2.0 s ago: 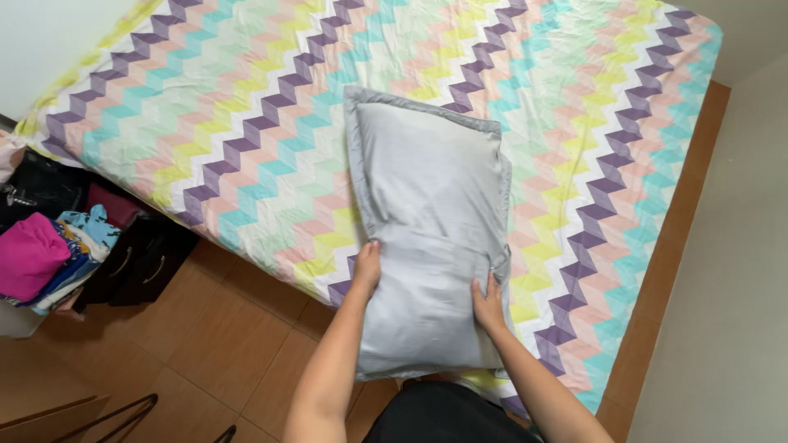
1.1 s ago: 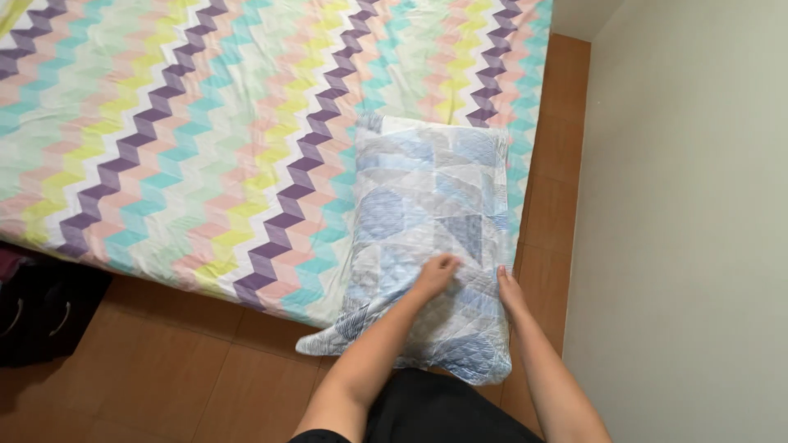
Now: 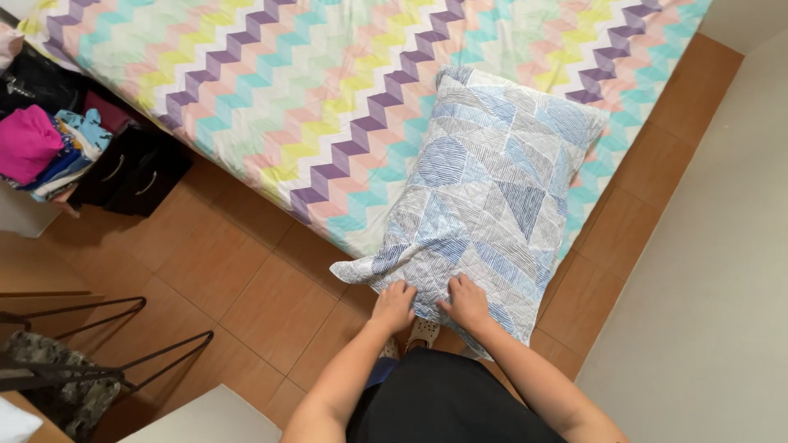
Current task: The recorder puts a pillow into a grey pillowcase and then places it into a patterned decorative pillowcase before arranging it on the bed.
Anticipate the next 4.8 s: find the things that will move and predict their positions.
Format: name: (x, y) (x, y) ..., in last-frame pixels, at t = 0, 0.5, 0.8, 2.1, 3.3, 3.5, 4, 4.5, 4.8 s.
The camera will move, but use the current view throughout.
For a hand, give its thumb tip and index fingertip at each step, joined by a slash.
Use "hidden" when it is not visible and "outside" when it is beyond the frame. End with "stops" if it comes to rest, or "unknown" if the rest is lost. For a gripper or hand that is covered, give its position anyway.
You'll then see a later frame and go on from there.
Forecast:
pillow in blue-grey patterned case: (486, 207) (489, 195) (487, 207) (470, 210) (472, 224) (470, 222) (411, 250) (251, 263) (173, 234)
left hand: (413, 310)/(416, 293) (448, 311)/(454, 300) (441, 303)/(443, 296) (422, 264)/(415, 258) (423, 208)/(404, 214) (407, 201)/(396, 204) (327, 204)/(332, 207) (128, 235)/(150, 230) (37, 208)/(68, 203)
right hand: (438, 304)/(452, 292) (489, 317)/(489, 335) (499, 322)/(492, 326) (516, 276)/(520, 266) (514, 248)/(524, 264) (528, 246)/(524, 252) (486, 272)/(472, 278) (346, 275)/(337, 280) (277, 243)/(271, 251)

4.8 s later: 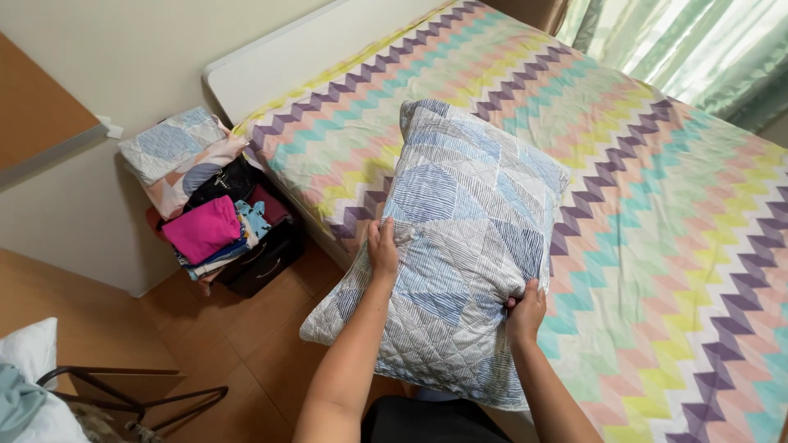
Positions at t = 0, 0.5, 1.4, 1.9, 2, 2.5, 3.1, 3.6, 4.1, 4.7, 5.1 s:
pillow in blue-grey patterned case: (458, 256) (439, 216) (439, 197) (436, 196) (439, 200) (432, 194) (426, 150) (432, 83) (430, 52) outside (444, 8)
left hand: (386, 219)/(391, 222) (380, 155)/(379, 162) (388, 161)/(380, 161) (385, 177)/(376, 178) (391, 178)/(389, 186) (378, 169)/(376, 175) (375, 104)/(376, 106) (377, 41)/(378, 47) (383, 3)/(382, 5) outside (404, 27)/(404, 18)
right hand: (537, 279)/(526, 287) (495, 218)/(487, 225) (453, 207)/(456, 216) (446, 195)/(443, 214) (450, 200)/(440, 221) (442, 198)/(441, 214) (445, 147)/(442, 150) (446, 84)/(453, 93) (442, 55)/(443, 58) (438, 24)/(448, 19) (420, 48)/(441, 36)

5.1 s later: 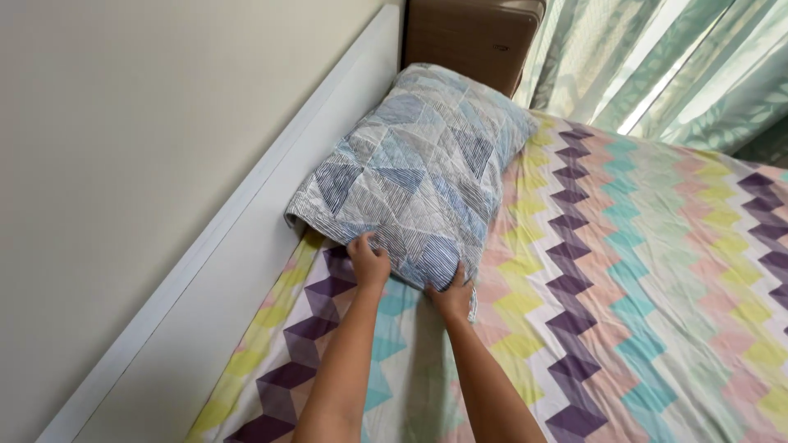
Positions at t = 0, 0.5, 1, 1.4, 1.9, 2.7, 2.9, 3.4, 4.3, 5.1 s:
pillow in blue-grey patterned case: (419, 175) (426, 200) stops
left hand: (385, 251)/(380, 234) (408, 326)/(404, 309) (394, 433)/(390, 416) outside outside outside outside outside outside outside
right hand: (426, 286)/(460, 258) (431, 334)/(432, 317) outside outside outside outside outside outside outside outside

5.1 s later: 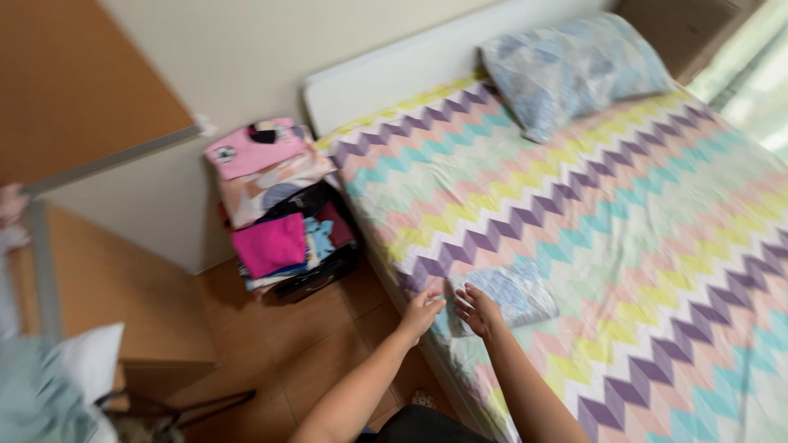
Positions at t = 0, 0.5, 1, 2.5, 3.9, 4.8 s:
folded pale teal sheet: (37, 394) (37, 394) (37, 394) (219, 247) (299, 165) (298, 124)
left hand: (444, 301)/(442, 292) (208, 336)/(196, 321) outside (201, 260)/(203, 258) (313, 194)/(314, 196) (198, 248)/(198, 246)
right hand: (470, 288)/(467, 283) (252, 305)/(244, 305) (95, 409)/(96, 409) (264, 222)/(267, 213) (317, 185)/(318, 175) (238, 241)/(233, 241)

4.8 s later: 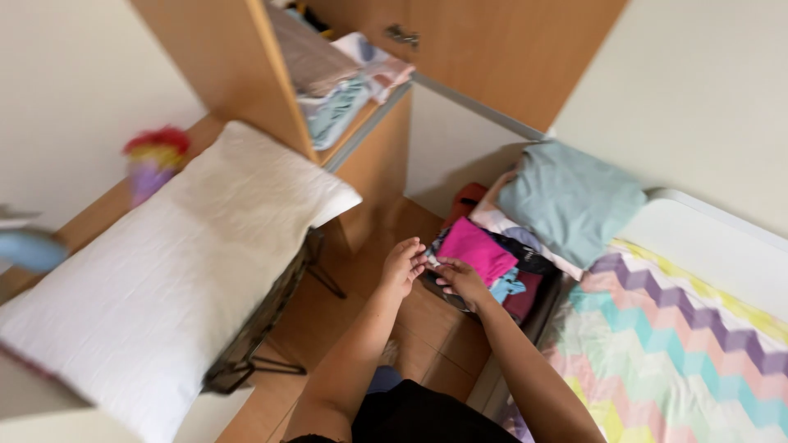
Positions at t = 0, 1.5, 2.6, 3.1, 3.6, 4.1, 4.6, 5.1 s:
white quilted pillow: (179, 277) (170, 296) outside outside outside stops
left hand: (416, 244)/(417, 241) (217, 241)/(217, 241) outside outside outside outside outside outside
right hand: (441, 268)/(437, 261) (252, 311)/(265, 317) outside outside outside outside outside outside

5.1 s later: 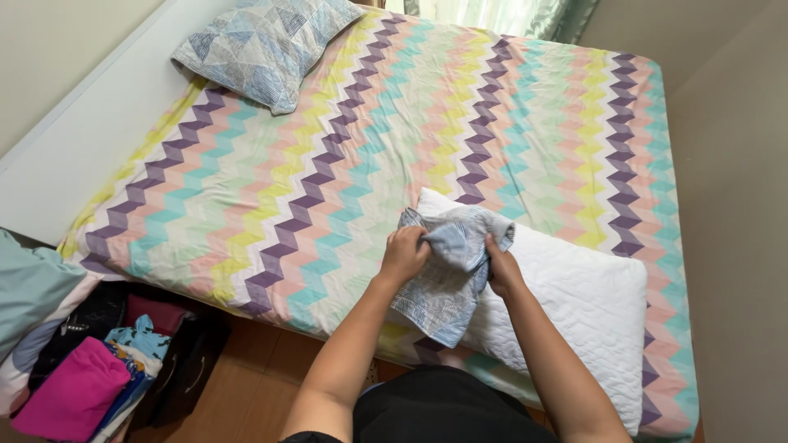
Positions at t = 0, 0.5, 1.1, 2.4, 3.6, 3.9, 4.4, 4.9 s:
blue-grey patterned pillowcase: (451, 265) (463, 260) (438, 264) (346, 237) (321, 208) (336, 214) (338, 208) (360, 207)
left hand: (428, 246)/(428, 237) (433, 215)/(433, 210) (413, 225)/(412, 203) (266, 211)/(274, 206) (343, 276)/(340, 273) (362, 287)/(366, 285) (379, 270)/(377, 264) (395, 271)/(392, 264)
right hand: (485, 237)/(475, 238) (452, 270)/(471, 253) (467, 231)/(457, 230) (407, 244)/(396, 249) (392, 269)/(398, 269) (412, 258)/(403, 269) (401, 279)/(385, 292) (450, 288)/(450, 294)

